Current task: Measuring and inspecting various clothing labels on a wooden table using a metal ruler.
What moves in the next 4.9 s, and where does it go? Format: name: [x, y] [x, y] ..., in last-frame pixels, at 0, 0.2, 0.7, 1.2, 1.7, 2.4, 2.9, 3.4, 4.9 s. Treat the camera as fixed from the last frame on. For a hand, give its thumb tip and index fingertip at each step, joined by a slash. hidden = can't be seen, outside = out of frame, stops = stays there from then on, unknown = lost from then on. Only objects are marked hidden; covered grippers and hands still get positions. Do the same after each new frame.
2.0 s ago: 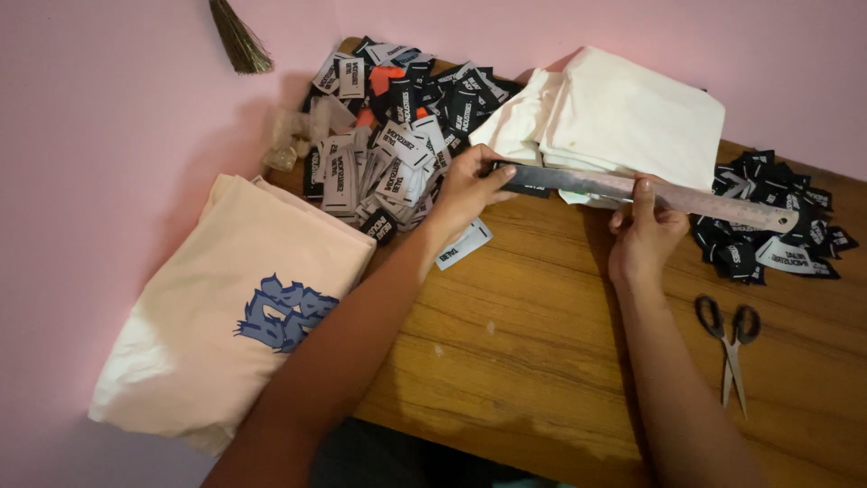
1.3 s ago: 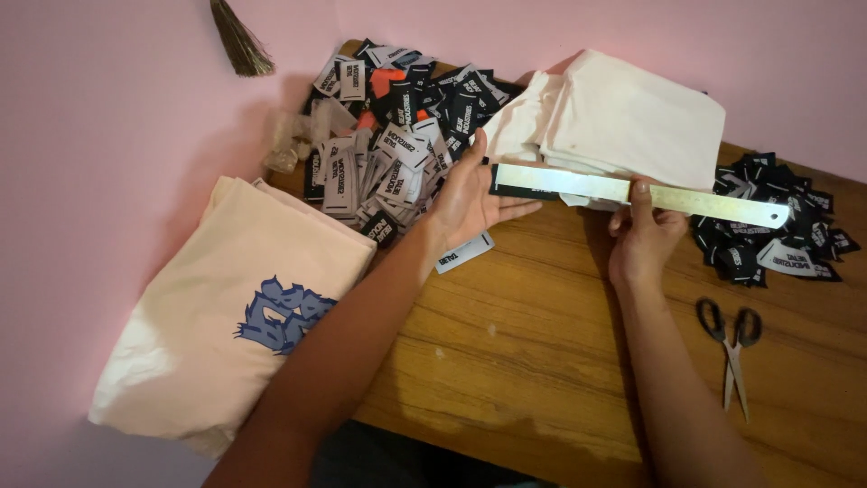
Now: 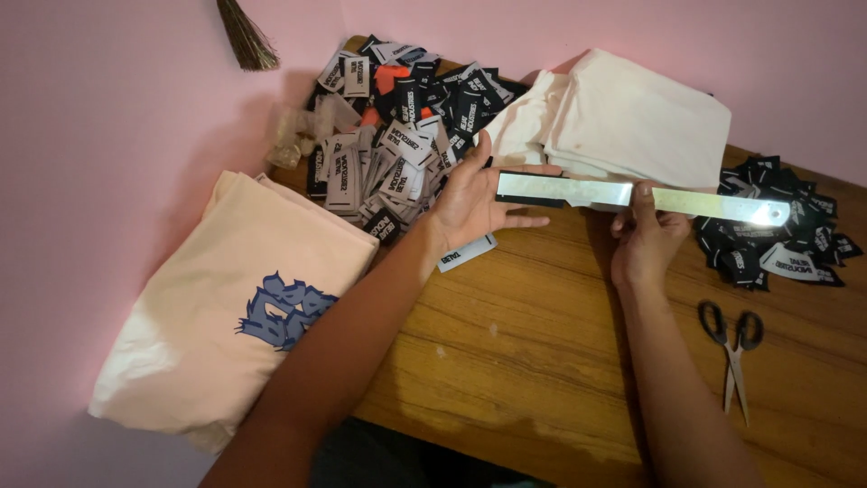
metal ruler: [643, 198] [644, 199] [658, 198] [656, 196] [654, 196] [649, 195] [648, 196] [649, 195] [638, 101]
black clothing label: [531, 194] [531, 194] [515, 183] [507, 183] [505, 182] [512, 187] [512, 192] [511, 194] hidden
left hand: [476, 117]/[555, 162] [475, 118]/[555, 162] [494, 137]/[531, 153] [522, 167]/[518, 141] [517, 166]/[512, 143] [512, 168]/[515, 153] [523, 170]/[525, 156] [524, 172]/[526, 159] [508, 158]/[515, 137]
right hand: [645, 180]/[642, 189] [644, 180]/[640, 187] [661, 184]/[654, 189] [660, 182]/[657, 188] [654, 183]/[649, 181] [642, 182]/[642, 180] [646, 185]/[645, 190] [648, 190]/[646, 194] [790, 227]/[808, 206]

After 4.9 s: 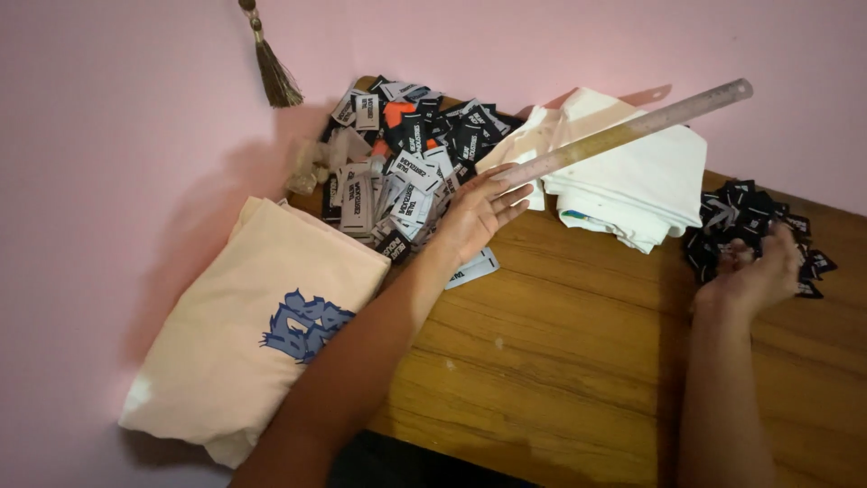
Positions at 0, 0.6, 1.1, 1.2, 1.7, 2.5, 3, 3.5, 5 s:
metal ruler: [622, 134] [641, 163] [636, 237] [638, 234] [642, 235] [630, 224] [624, 227] [640, 233] [646, 231]
black clothing label: hidden [529, 188] [507, 191] [503, 192] [483, 195] [505, 194] [508, 204] [514, 209] [521, 217]
left hand: [509, 185]/[515, 166] [520, 196]/[526, 179] [524, 200]/[526, 180] [510, 200]/[502, 199] [487, 239]/[468, 238] [505, 186]/[503, 181] [511, 184]/[508, 177] [525, 200]/[520, 184] [524, 202]/[530, 192]
right hand: [765, 243]/[778, 224] [701, 221]/[716, 200] [649, 209]/[617, 215] [651, 207]/[620, 215] [654, 205]/[624, 217] [636, 210]/[629, 208] [609, 219]/[607, 205] [598, 224]/[600, 220] [599, 212]/[607, 220]

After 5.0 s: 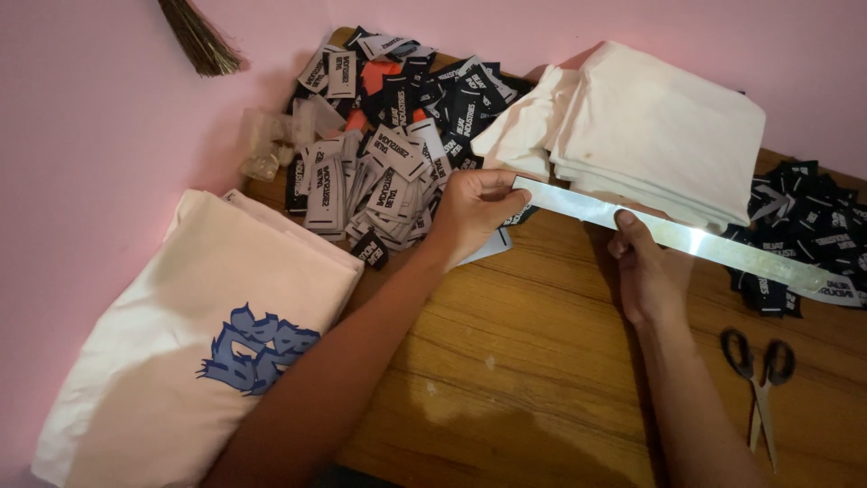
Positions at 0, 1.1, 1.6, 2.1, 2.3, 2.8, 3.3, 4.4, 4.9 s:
metal ruler: [681, 239] [678, 238] [676, 236] [674, 237] [673, 235] [672, 236] [669, 237] [665, 234] [658, 235]
left hand: [526, 195]/[535, 182] [528, 194]/[536, 179] [526, 193]/[537, 178] [527, 193]/[538, 178] [526, 193]/[537, 177] [521, 193]/[536, 175] [522, 194]/[532, 175] [529, 189]/[514, 171] [524, 183]/[520, 181]
right hand: [621, 208]/[631, 218] [619, 207]/[626, 212] [617, 210]/[623, 208] [618, 208]/[623, 205] [616, 210]/[622, 205] [614, 211]/[619, 207] [616, 211]/[620, 206] [620, 209]/[624, 203] [609, 213]/[615, 208]

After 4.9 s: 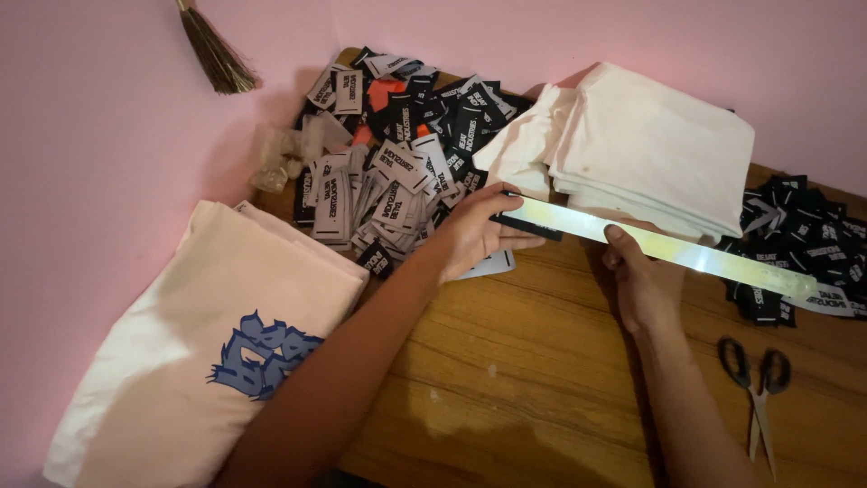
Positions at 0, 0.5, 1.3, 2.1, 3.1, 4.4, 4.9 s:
left hand: [525, 195]/[522, 194] [503, 160]/[533, 197] [488, 157]/[550, 201] [485, 156]/[547, 202] [487, 156]/[553, 206] unknown

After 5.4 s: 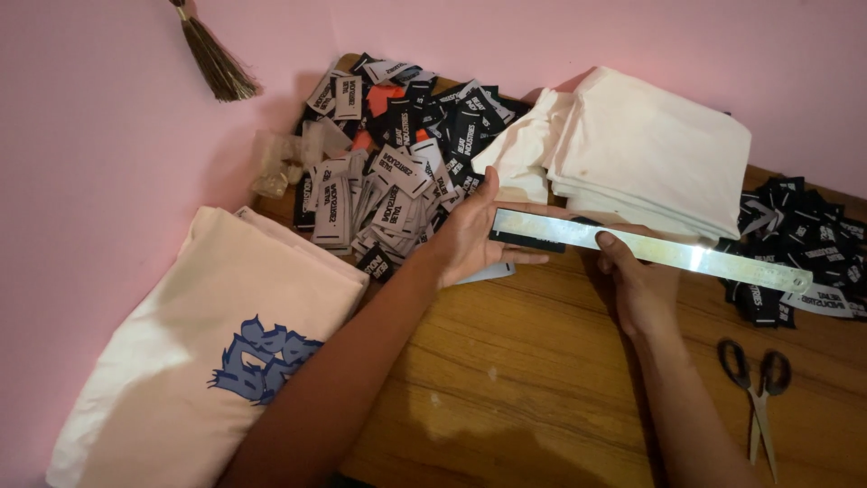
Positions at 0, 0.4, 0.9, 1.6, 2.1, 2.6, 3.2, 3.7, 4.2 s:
left hand: [489, 157]/[557, 207] [489, 155]/[558, 206] [489, 155]/[558, 205] [490, 154]/[562, 203] [487, 157]/[552, 204] [486, 158]/[550, 206] [527, 211]/[551, 199] stops
right hand: [599, 232]/[604, 225] [599, 233]/[603, 224] [600, 232]/[604, 223] [598, 233]/[604, 227] [600, 232]/[604, 226] [599, 233]/[602, 225] [590, 266]/[591, 261] unknown

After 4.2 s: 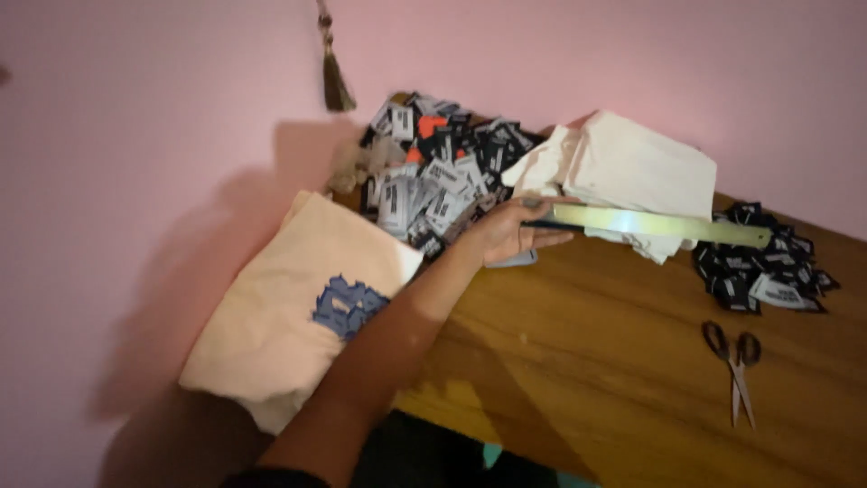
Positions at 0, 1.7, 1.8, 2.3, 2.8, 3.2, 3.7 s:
metal ruler: [648, 224] [638, 188] [644, 183] [631, 202] [646, 223] [639, 226] [633, 223]
black clothing label: [551, 222] [539, 200] [543, 198] [542, 208] [532, 190] [522, 184] [526, 180]
left hand: [550, 197]/[566, 193] [538, 181]/[554, 178] [539, 176]/[557, 174] [542, 187]/[558, 184] [544, 188]/[542, 177] [533, 181]/[521, 178] [532, 177]/[531, 166]
right hand: [475, 440]/[491, 445] [679, 331]/[650, 336] [663, 317]/[632, 321] [612, 222]/[605, 211] [626, 220]/[625, 227] [628, 225]/[632, 231] [612, 220]/[617, 218]

